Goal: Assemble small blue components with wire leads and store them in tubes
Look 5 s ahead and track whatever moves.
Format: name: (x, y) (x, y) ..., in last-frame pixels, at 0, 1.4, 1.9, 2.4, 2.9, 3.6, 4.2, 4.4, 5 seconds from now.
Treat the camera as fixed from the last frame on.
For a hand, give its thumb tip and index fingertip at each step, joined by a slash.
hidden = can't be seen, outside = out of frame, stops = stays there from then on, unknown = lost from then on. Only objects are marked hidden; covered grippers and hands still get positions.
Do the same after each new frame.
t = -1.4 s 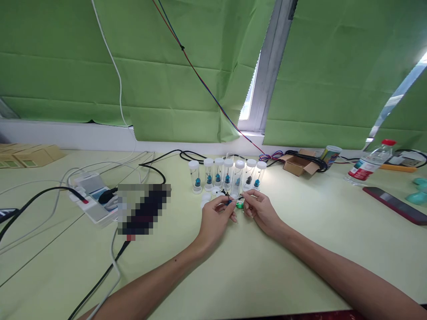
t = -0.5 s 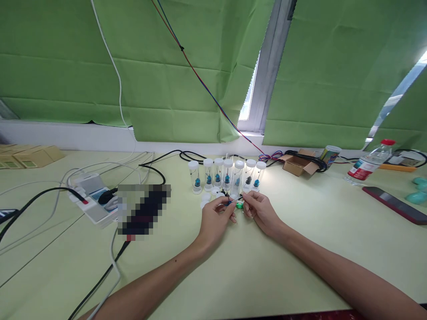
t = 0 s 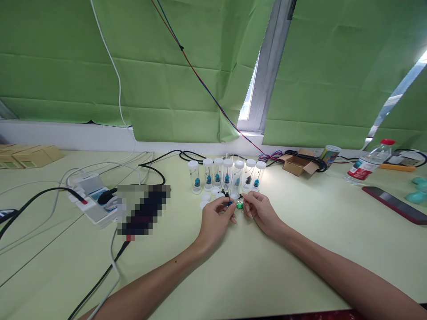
right hand: (243, 193)/(250, 205) (245, 195)/(241, 195) (246, 194)/(242, 199) (246, 192)/(243, 202) (246, 191)/(244, 202) (245, 192)/(246, 203) (244, 193)/(250, 204) (245, 192)/(248, 203) (244, 196)/(240, 192)

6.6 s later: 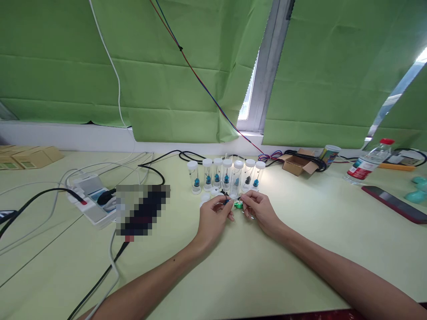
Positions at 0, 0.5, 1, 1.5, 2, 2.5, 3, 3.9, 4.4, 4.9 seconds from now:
left hand: (234, 201)/(233, 202) (236, 202)/(234, 203) (235, 202)/(234, 202) (232, 197)/(231, 200) (234, 200)/(233, 202) (238, 202)/(235, 204) (238, 204)/(237, 206) (239, 205)/(240, 204) stops
right hand: (241, 195)/(244, 204) (242, 196)/(248, 206) (242, 194)/(247, 205) (243, 196)/(238, 194) (243, 194)/(243, 200) (244, 193)/(246, 203) (244, 192)/(248, 204) (242, 194)/(253, 206) stops

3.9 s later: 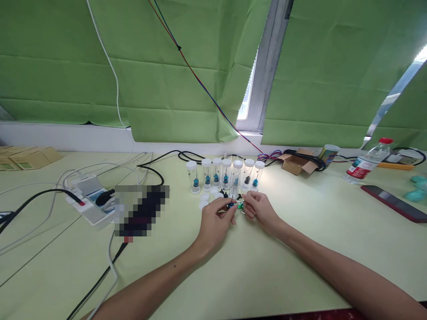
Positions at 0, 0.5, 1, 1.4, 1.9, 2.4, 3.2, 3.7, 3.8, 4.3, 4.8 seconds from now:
thin metal hex key: (234, 192) (236, 193) (236, 193) (231, 192) hidden hidden (236, 218) stops
left hand: (238, 206)/(239, 204) (238, 206)/(241, 205) (238, 207)/(240, 205) (237, 203)/(236, 204) (236, 203)/(233, 205) (236, 204)/(232, 207) (229, 196)/(218, 197) (230, 197)/(228, 202) stops
right hand: (242, 194)/(252, 206) (241, 194)/(252, 206) (242, 194)/(252, 206) (244, 192)/(252, 204) (239, 202)/(248, 212) (238, 207)/(245, 217) (244, 199)/(242, 193) (245, 201)/(242, 192) (244, 201)/(241, 193) (246, 200)/(241, 197) (245, 200)/(240, 200)

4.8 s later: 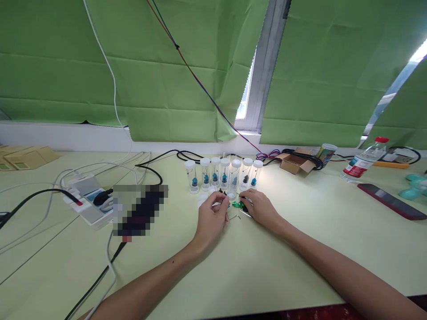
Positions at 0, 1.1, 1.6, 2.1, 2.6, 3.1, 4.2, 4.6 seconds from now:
small black fitting: (242, 197) (243, 198) (243, 198) (243, 197) (238, 196) (235, 202) (235, 204) (237, 200)
right hand: (243, 199)/(239, 199) (247, 196)/(241, 200) (247, 199)/(243, 200) (246, 198)/(243, 200) (240, 198)/(237, 198) (236, 206)/(231, 201) stops

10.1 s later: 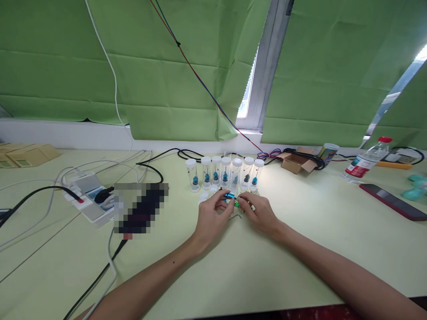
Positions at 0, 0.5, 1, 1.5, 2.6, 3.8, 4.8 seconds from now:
left hand: (234, 201)/(232, 194) (230, 196)/(232, 196) (228, 193)/(229, 196) (228, 193)/(229, 196) (224, 193)/(226, 196) (227, 193)/(221, 210) (230, 196)/(226, 210)
right hand: (240, 200)/(238, 204) (240, 200)/(239, 207) (237, 205)/(236, 198) (238, 203)/(236, 199) (241, 198)/(238, 195) (239, 201)/(235, 195) (240, 198)/(238, 200)

